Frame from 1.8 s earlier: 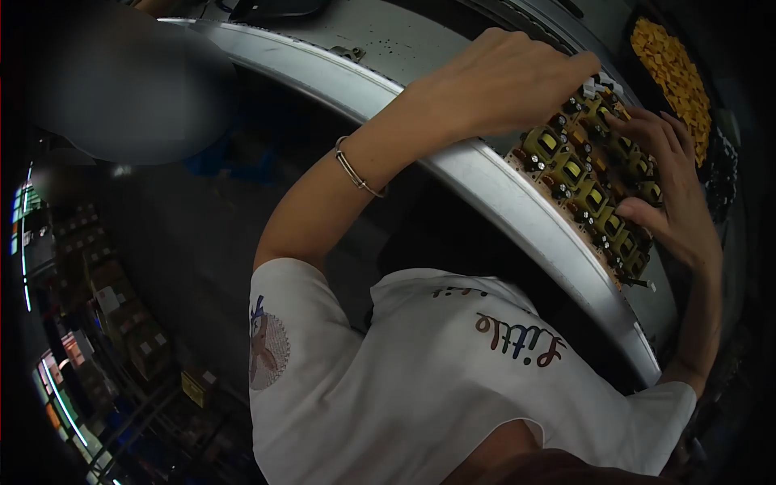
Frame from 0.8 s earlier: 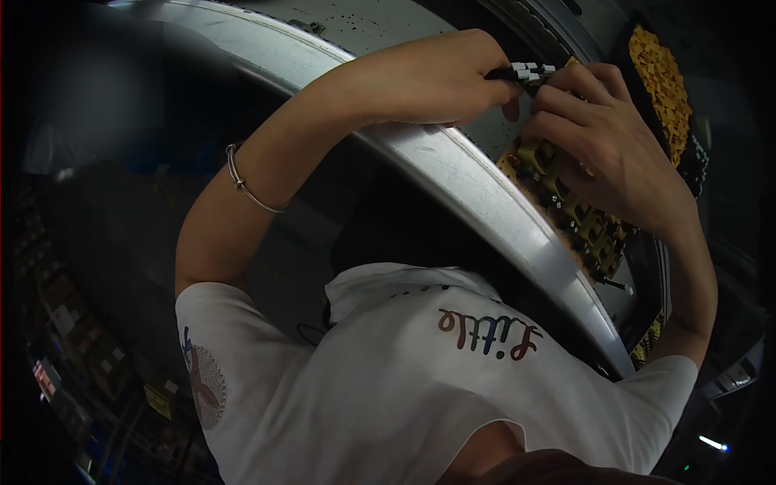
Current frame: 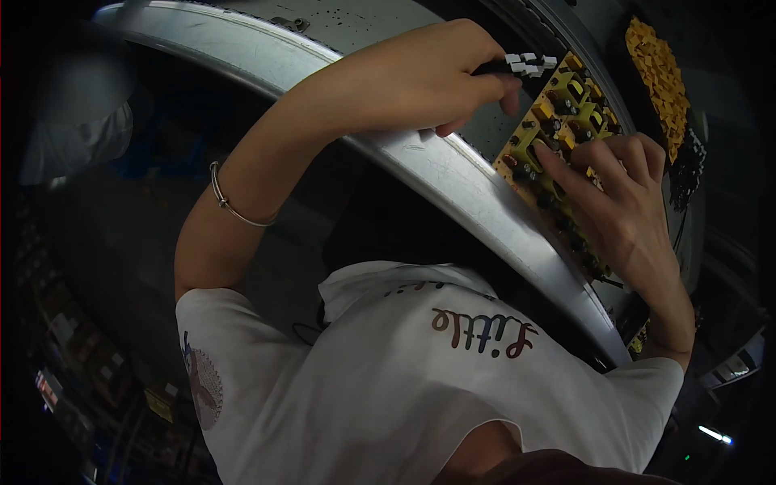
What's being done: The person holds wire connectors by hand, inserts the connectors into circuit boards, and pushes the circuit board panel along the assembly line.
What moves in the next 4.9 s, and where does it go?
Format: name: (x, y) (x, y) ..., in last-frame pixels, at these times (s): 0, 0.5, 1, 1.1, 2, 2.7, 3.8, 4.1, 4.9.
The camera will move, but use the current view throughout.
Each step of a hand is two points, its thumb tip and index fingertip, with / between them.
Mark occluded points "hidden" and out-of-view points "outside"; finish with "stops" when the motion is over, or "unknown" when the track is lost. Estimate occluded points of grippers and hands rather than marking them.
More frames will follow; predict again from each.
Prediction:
yellow circuit board panel: (567, 158) (578, 162) (566, 167) (566, 168) (562, 174) (557, 169) (569, 173) stops
bunch of black wires with white connectors: (521, 64) (571, 74) (583, 103) (586, 103) (642, 163) (642, 155) (609, 290) (583, 281) (525, 339)
black wire with white connector: hidden hidden hidden hidden hidden hidden (625, 300) (629, 291) (577, 354)
left hand: (500, 88)/(502, 105) (554, 70)/(576, 66) (542, 88)/(590, 84) (549, 90)/(594, 83) (622, 149)/(651, 153) (639, 163)/(644, 158) (605, 310)/(609, 303) (591, 297)/(589, 292) (532, 350)/(542, 334)
right hand: (579, 194)/(545, 153) (667, 167)/(646, 121) (653, 177)/(633, 123) (664, 185)/(650, 133) (678, 250)/(692, 205) (662, 241)/(681, 196) (610, 316)/(624, 295) (632, 301)/(634, 291) (569, 363)/(584, 352)

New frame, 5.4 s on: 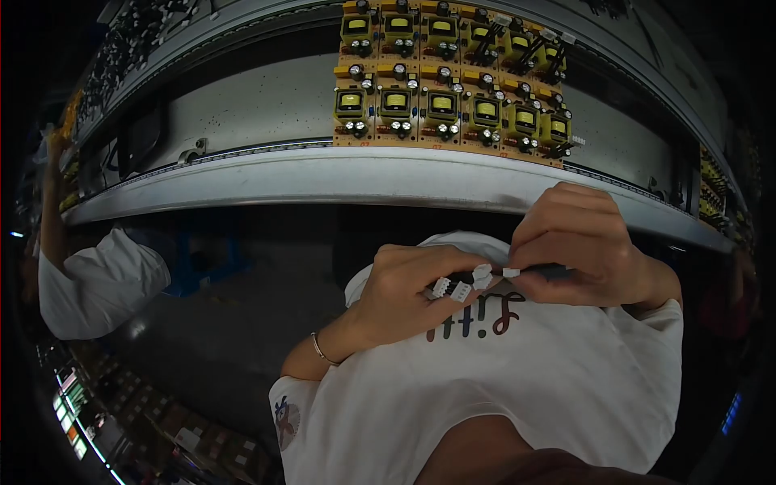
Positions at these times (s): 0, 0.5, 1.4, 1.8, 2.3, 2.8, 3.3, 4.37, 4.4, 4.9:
bunch of black wires with white connectors: (461, 284) (446, 239) (444, 218) (454, 225) (409, 256) (395, 270) (420, 265) (428, 262) stops
black wire with white connector: (536, 269) (558, 161) (549, 152) (559, 143) (571, 132) stops
black wire with white connector: hidden hidden hidden (503, 212) (498, 232) (497, 233) (521, 151) (518, 148) (518, 148) (512, 149)
left hand: (481, 280)/(480, 264) (467, 254)/(470, 246) (456, 232)/(473, 222) (467, 232)/(480, 228) (437, 249)/(434, 243) (429, 253)/(429, 247) (439, 261)/(447, 252) stops
right hand: (526, 277)/(527, 266) (541, 147)/(547, 149) (542, 149)/(549, 132) (509, 229)/(523, 193) (512, 258)/(515, 242) (512, 267)/(515, 252) (525, 155)/(524, 152) (523, 136)/(525, 136) (523, 135)/(524, 135) (510, 139)/(513, 141)

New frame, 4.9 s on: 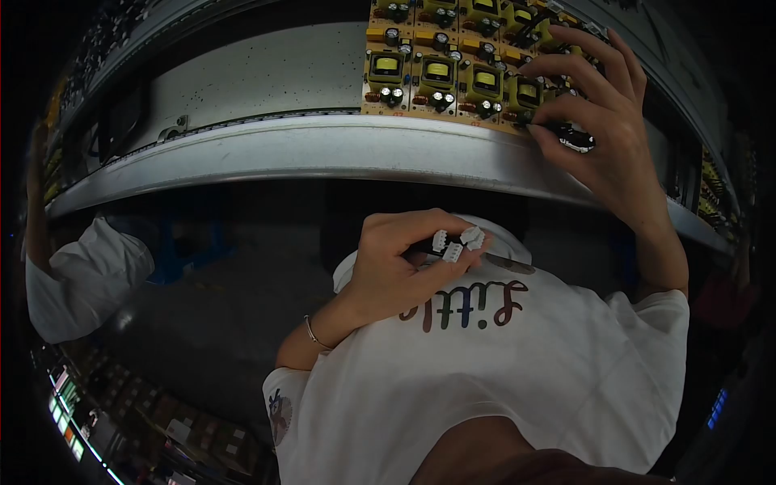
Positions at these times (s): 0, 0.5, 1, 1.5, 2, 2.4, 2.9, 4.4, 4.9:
bunch of black wires with white connectors: (455, 245) (451, 223) (447, 199) (473, 222) (453, 206) (435, 194) (431, 232) (436, 214) (438, 215)
black wire with white connector: (558, 135) (552, 135) (536, 97) stops
black wire with white connector: hidden hidden hidden hidden (481, 207) (484, 232) (504, 225) hidden (537, 124)
right hand: (544, 123)/(549, 125) (540, 118)/(543, 118) (541, 127)/(543, 96) (513, 236)/(509, 194) (493, 227)/(497, 200) (489, 255)/(493, 218) (490, 235)/(493, 211) unknown

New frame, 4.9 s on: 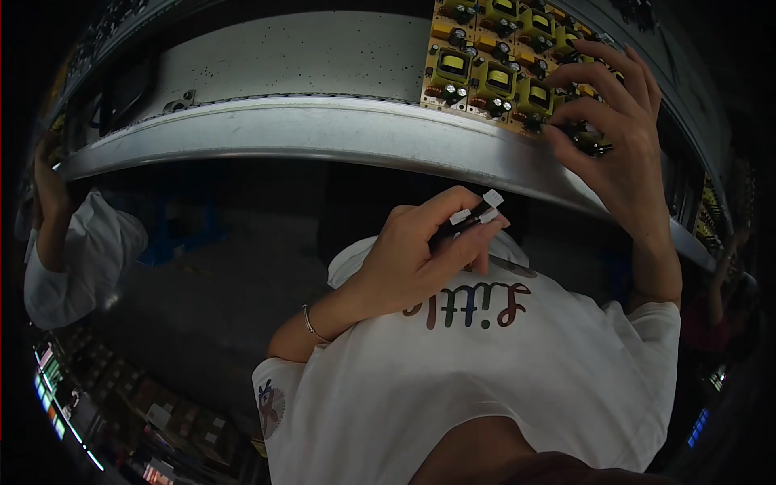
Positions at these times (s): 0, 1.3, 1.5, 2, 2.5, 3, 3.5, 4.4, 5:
bunch of black wires with white connectors: (477, 212) (481, 215) (479, 209) (478, 208) (476, 207) (479, 197) (489, 242) (385, 164) (413, 190)
black wire with white connector: (575, 138) (585, 144) (580, 135) (576, 141) (576, 134) (552, 103) stops
black wire with white connector: hidden hidden hidden hidden hidden hidden (513, 231) (504, 264) (477, 211)
left hand: (490, 234)/(494, 224) (494, 235)/(506, 221) (487, 230)/(507, 213) unknown
right hand: (558, 120)/(563, 123) (564, 132)/(574, 135) (558, 129)/(568, 134) (554, 128)/(566, 134) (554, 124)/(567, 126) (567, 123)/(569, 99) (532, 235)/(533, 206) (557, 234)/(564, 200) (492, 241)/(496, 197)

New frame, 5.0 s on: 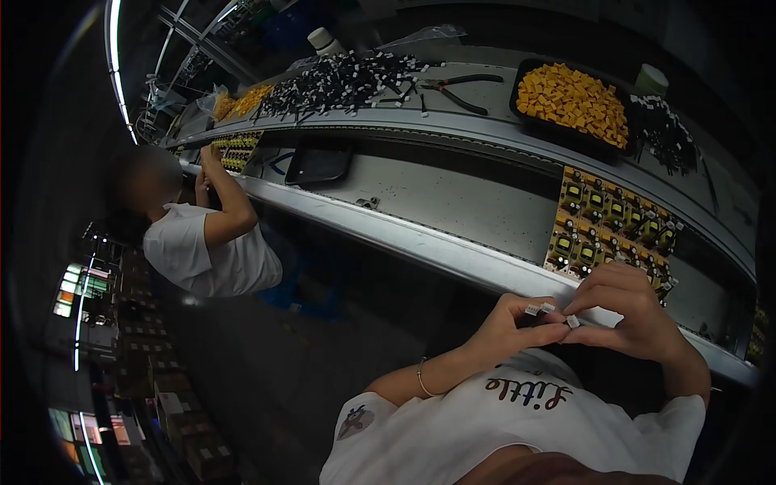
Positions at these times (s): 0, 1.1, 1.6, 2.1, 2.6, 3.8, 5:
bunch of black wires with white connectors: (537, 312) (537, 332) (536, 337) (510, 290) (505, 227) stops
black wire with white connector: (567, 324) (590, 317) (576, 327) (637, 272) (648, 229) (633, 229) (633, 233)
left hand: (558, 329)/(564, 326) (555, 334)/(570, 314) (556, 338)/(568, 321) (539, 291)/(546, 285) (514, 227)/(532, 233) stops
right hand: (573, 336)/(577, 312) (587, 327)/(589, 312) (590, 328)/(595, 319) (639, 270)/(647, 270) (643, 224)/(647, 227) (626, 229)/(629, 223) (625, 235)/(627, 219)

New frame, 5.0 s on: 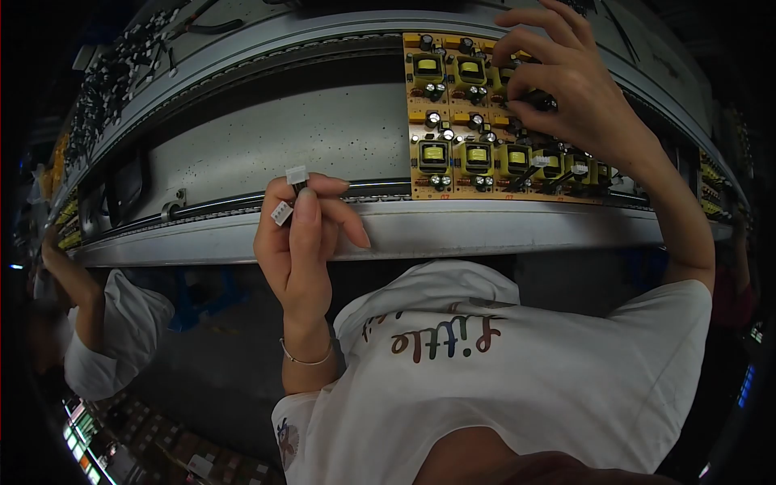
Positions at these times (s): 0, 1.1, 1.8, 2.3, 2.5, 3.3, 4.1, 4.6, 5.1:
bunch of black wires with white connectors: (291, 198) (456, 271) (441, 272) (452, 297) (453, 304) (459, 289) (341, 170) (352, 166) (357, 166)
black wire with white connector: hidden (488, 256) (503, 237) (501, 265) (514, 264) (502, 256) (531, 96) (533, 98) (537, 100)
left hand: (301, 198)/(335, 185) (461, 269)/(482, 245) (457, 273)/(477, 250) (461, 298)/(477, 271) (452, 310)/(476, 275) (452, 295)/(473, 259) (352, 182)/(376, 139) (354, 177)/(364, 142) (353, 177)/(364, 145)
right hand: (520, 106)/(519, 84) (518, 272)/(515, 222) (503, 264)/(498, 242) (503, 279)/(500, 269) (508, 277)/(512, 267) (511, 260)/(514, 251) (518, 93)/(524, 93) (519, 98)/(526, 98) (523, 102)/(529, 102)

